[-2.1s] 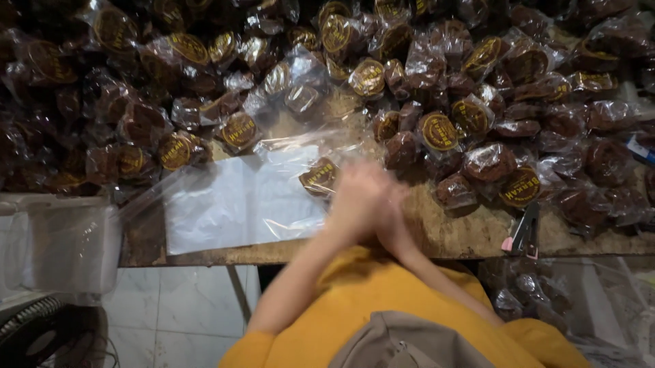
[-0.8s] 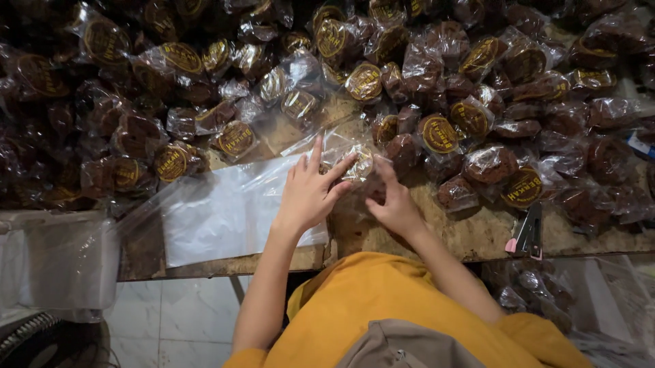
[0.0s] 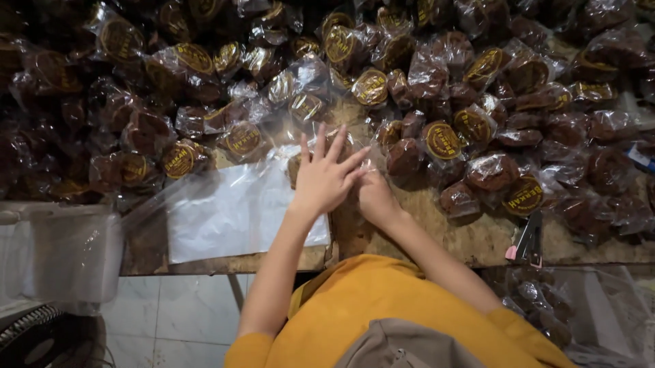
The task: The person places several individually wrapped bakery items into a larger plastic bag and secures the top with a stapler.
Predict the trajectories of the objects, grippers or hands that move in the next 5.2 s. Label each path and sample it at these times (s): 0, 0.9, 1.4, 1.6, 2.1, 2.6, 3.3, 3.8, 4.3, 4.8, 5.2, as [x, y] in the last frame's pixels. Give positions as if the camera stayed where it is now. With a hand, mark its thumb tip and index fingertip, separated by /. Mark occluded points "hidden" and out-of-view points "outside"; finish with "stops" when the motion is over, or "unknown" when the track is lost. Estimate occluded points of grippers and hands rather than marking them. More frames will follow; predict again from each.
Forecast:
wrapped round cake with gold label: [299, 170] hidden hidden hidden hidden [313, 170] [307, 166] [301, 162] [301, 162] [301, 162] [312, 172]
wrapped round cake with gold label: [358, 155] [347, 158] [339, 155] [336, 153] [331, 141] [336, 149] [328, 133] [323, 133] [323, 133] [323, 133] [330, 141]
wrapped round cake with gold label: [442, 141] [442, 141] [442, 141] [442, 141] [442, 141] [442, 141] [442, 141] [446, 153] [436, 229] [424, 269] [363, 203]
wrapped round brown cake: [405, 158] [405, 158] [405, 158] [405, 158] [405, 158] [405, 158] [405, 158] [400, 162] [439, 170] stops
left hand: [365, 172]/[368, 149] [342, 165]/[340, 156] [333, 152]/[336, 133] [331, 150]/[331, 129] [339, 156]/[345, 132] [314, 155]/[310, 155] [339, 156]/[343, 130] [408, 173]/[396, 148] [403, 243]/[401, 217] [368, 224]/[370, 215] [387, 244]/[396, 227]
right hand: [352, 188]/[354, 178] [360, 195]/[346, 165] [350, 172]/[339, 148] [350, 193]/[348, 182] [355, 168]/[357, 172] [339, 204]/[333, 193] [380, 240]/[364, 221] [432, 168]/[447, 139] [429, 252]/[462, 203] [431, 267]/[400, 245] [362, 216]/[375, 184]

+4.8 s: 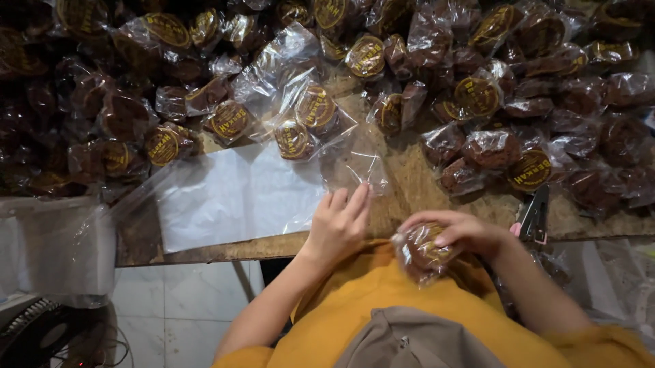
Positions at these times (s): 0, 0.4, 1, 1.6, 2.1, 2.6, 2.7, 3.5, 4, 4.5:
clear plastic bag: [325, 143] [337, 152] [354, 175] [356, 171] [332, 152] [347, 154] [344, 146] [341, 144] stops
wrapped round cake with gold label: [293, 140] [305, 150] [302, 151] hidden hidden hidden [296, 132] stops
wrapped round cake with gold label: [315, 108] [323, 115] [329, 118] [334, 118] [315, 95] stops
wrapped round cake with gold label: [425, 248] [361, 182] [341, 155] [354, 155] [349, 148] [342, 140] stops
wrapped round brown cake: [491, 149] [491, 149] [491, 149] [491, 149] [491, 149] [491, 149] [491, 149] [432, 195] [453, 246] [373, 199]
left hand: [366, 204]/[369, 195] [386, 225]/[396, 207] [418, 286]/[438, 269] [350, 155]/[353, 127] [336, 138]/[340, 109] [352, 148]/[358, 116] [393, 195]/[399, 162] [387, 221]/[396, 214] [389, 222]/[401, 206] [398, 237]/[411, 224]
right hand: [433, 246]/[400, 224] [360, 196]/[374, 161] [339, 159]/[352, 130] [349, 178]/[364, 135] [338, 143]/[335, 124] [512, 187]/[507, 174] [512, 183]/[537, 149] [428, 215]/[424, 198] [445, 225]/[417, 213] [384, 211]/[391, 187]

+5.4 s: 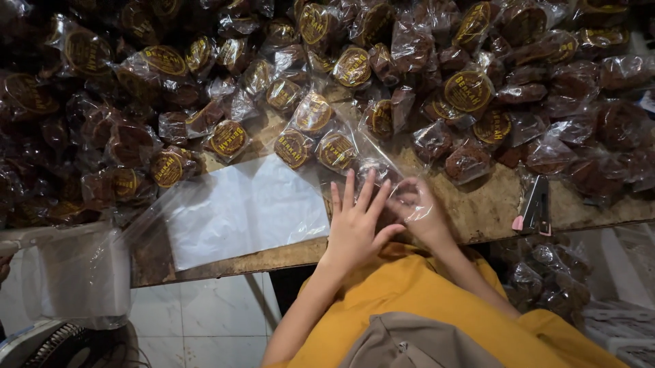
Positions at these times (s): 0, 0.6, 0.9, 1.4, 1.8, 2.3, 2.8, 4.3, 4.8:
wrapped round brown cake: [375, 176] [382, 171] [378, 160] [368, 156] [373, 158] [371, 155] [360, 136] hidden [361, 144]
wrapped round brown cake: [468, 163] [468, 163] [468, 163] [468, 163] [468, 163] [468, 163] [468, 163] [502, 156] [512, 186]
wrapped round cake with gold label: [379, 119] [379, 119] [379, 119] [379, 119] [379, 119] [379, 119] [379, 119] [408, 140] [395, 112]
left hand: [405, 229]/[389, 184] [408, 217]/[389, 168] [406, 222]/[387, 170] [405, 210]/[392, 161] [372, 182]/[363, 141] [388, 190]/[380, 148] [391, 188]/[379, 146] [412, 151]/[399, 113] [436, 211]/[441, 199]
right hand: [388, 208]/[402, 182] [400, 209]/[407, 203] [393, 202]/[398, 184] [384, 211]/[392, 193] [410, 196]/[425, 205] [377, 203]/[380, 198] [372, 174]/[381, 177] [463, 171]/[502, 140] [473, 195]/[508, 168]

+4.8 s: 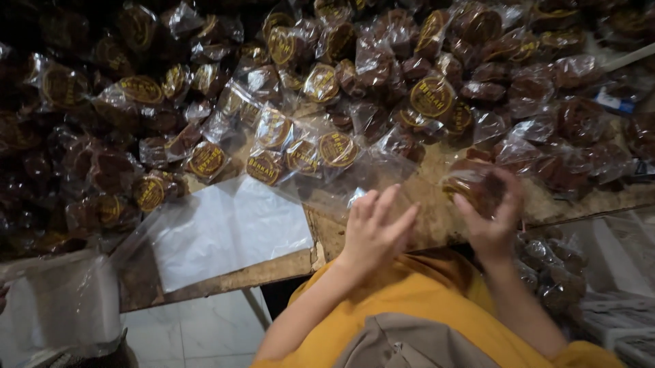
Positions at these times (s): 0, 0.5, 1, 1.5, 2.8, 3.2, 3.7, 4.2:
wrapped round brown cake: [473, 186] [458, 181] [449, 211] [382, 196] [326, 199] [308, 193] stops
left hand: [410, 214]/[414, 202] [394, 198]/[394, 185] [383, 205]/[390, 189] [388, 219]/[399, 202] [395, 247]/[348, 196] [387, 233]/[331, 191] [383, 228]/[331, 190] [380, 231]/[335, 190]
right hand: [447, 196]/[477, 168] [445, 193]/[450, 166] [450, 219]/[452, 193] [394, 203]/[394, 180] [365, 206]/[369, 208] [354, 212]/[357, 207] [362, 178]/[367, 180] [350, 196]/[355, 195]

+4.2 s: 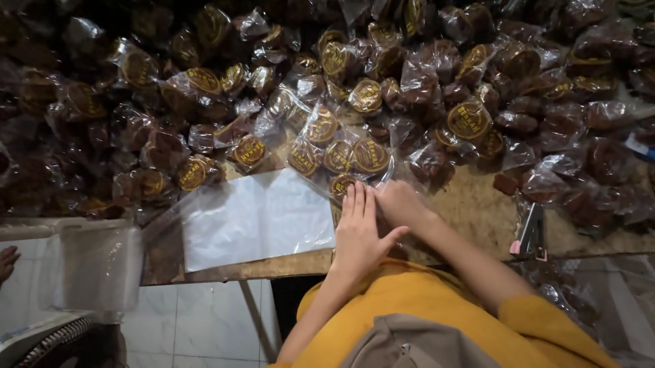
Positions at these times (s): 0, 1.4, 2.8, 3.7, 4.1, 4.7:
clear plastic bag: [348, 164] [397, 205] [405, 188] [414, 197] stops
left hand: [409, 232]/[369, 190] [376, 210]/[369, 203] [413, 206]/[398, 193] [401, 197]/[424, 183] [418, 214]/[421, 189] [397, 197]/[401, 180]
right hand: [377, 202]/[382, 202] [439, 166]/[463, 154] [427, 195]/[435, 176] [438, 199]/[436, 206] [433, 218]/[426, 187] [431, 201]/[434, 193]

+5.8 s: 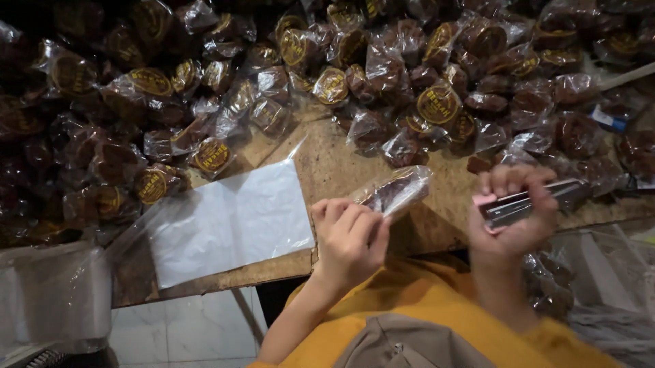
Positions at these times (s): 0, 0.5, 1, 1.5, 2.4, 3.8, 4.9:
clear plastic bag: [387, 196] [373, 203] [386, 206] [339, 210] hidden hidden hidden
wrapped round cake with gold label: [438, 104] [438, 104] [438, 104] [438, 104] [437, 112] [393, 181] [319, 183]
black and pink stapler: [527, 202] [412, 222] [393, 250] [423, 196] [438, 184] stops
clear plastic bag: hidden hidden hidden hidden [320, 201] [325, 202] [314, 188]
left hand: [388, 217]/[378, 225] [389, 237]/[383, 228] [387, 238]/[356, 207] [328, 214]/[302, 204] [345, 208]/[347, 191] [340, 221]/[336, 228] [332, 205]/[328, 187]
right hand: [526, 191]/[519, 189] [386, 206]/[402, 224] [382, 249]/[385, 246] [421, 198]/[414, 179] [438, 126]/[470, 110] [385, 205]/[378, 180] [337, 192]/[333, 173]

